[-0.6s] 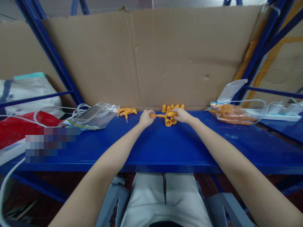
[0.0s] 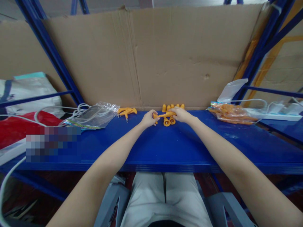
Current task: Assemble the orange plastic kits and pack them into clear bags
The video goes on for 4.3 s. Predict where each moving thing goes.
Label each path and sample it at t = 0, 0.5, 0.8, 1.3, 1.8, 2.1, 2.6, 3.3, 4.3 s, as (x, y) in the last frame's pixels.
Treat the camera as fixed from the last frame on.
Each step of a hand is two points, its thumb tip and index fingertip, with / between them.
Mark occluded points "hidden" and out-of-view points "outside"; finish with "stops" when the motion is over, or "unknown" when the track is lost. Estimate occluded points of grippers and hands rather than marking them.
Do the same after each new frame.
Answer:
right hand: (174, 115)/(167, 112) (171, 116)/(170, 109) (170, 114)/(172, 111) (169, 112)/(173, 115) (167, 113)/(170, 113) (169, 114)/(172, 114) (169, 112)/(170, 112) (169, 109)/(174, 116) (169, 112)/(174, 117)

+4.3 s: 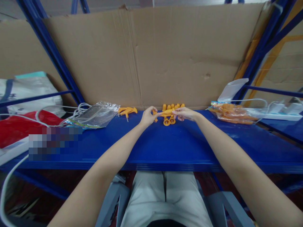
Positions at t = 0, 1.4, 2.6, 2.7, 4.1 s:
orange T-handle corkscrew: (157, 114) (148, 111) (160, 115) (159, 116) (158, 118)
orange bell-shaped plastic sleeve: (168, 113) (158, 112) (158, 123) stops
left hand: (161, 114)/(156, 112) (148, 114)/(148, 111) (158, 117)/(163, 118) (158, 117)/(163, 118) (126, 116)/(131, 113)
right hand: (170, 111)/(174, 116) (177, 113)/(179, 117) (181, 116)/(182, 113) stops

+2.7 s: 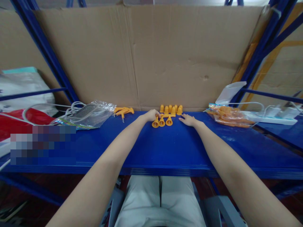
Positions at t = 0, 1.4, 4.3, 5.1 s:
orange T-handle corkscrew: (123, 113) (122, 113) (147, 117) (150, 116)
left hand: (155, 118)/(160, 119) (122, 116)/(128, 114) (144, 121)/(146, 116) (147, 118)/(149, 114)

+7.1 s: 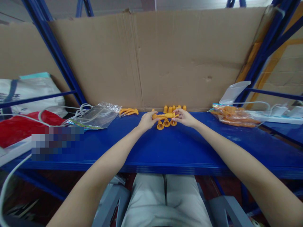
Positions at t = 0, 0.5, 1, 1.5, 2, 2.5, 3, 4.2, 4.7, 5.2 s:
orange T-handle corkscrew: (158, 116) (158, 116) (157, 117) (156, 117) (157, 117) (157, 116) (157, 116) (152, 120) (152, 120) (153, 117)
orange bell-shaped plastic sleeve: (170, 115) (170, 114) (169, 116) (169, 116) (170, 116) (170, 115) (169, 116) (155, 126) (154, 127) (153, 125)
left hand: (157, 119)/(157, 113) (158, 118)/(158, 113) (158, 117)/(158, 115) (159, 116)/(157, 115) (159, 117)/(157, 116) (160, 116)/(158, 115) (160, 116)/(158, 115) (149, 121)/(156, 116) stops
right hand: (171, 118)/(171, 113) (171, 117)/(171, 111) (171, 114)/(171, 117) (170, 115)/(171, 117) (170, 117)/(170, 115) (171, 115)/(171, 114) (171, 112)/(170, 117) (172, 117)/(171, 118) (172, 119)/(171, 117) (171, 119)/(172, 117)

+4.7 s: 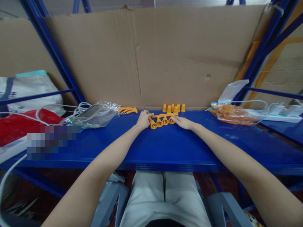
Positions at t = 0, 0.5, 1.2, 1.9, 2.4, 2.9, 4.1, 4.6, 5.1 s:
orange bell-shaped plastic sleeve: (153, 125) (152, 124) (150, 122) (153, 121) (151, 120) (152, 122) stops
left hand: (149, 119)/(153, 116) (149, 119)/(154, 117) (145, 116)/(148, 114) (157, 123)/(155, 120) (157, 122)/(154, 118) (153, 118)/(151, 113) (132, 116)/(128, 113) (132, 114)/(131, 111) unknown

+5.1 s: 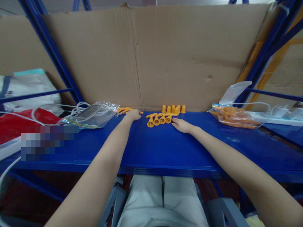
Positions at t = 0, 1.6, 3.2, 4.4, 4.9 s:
orange T-handle corkscrew: hidden (150, 112) (147, 112) hidden (156, 115)
orange bell-shaped plastic sleeve: (177, 110) (177, 110) hidden (179, 113) (173, 116)
right hand: (170, 124)/(168, 120) (171, 123)/(164, 116) unknown

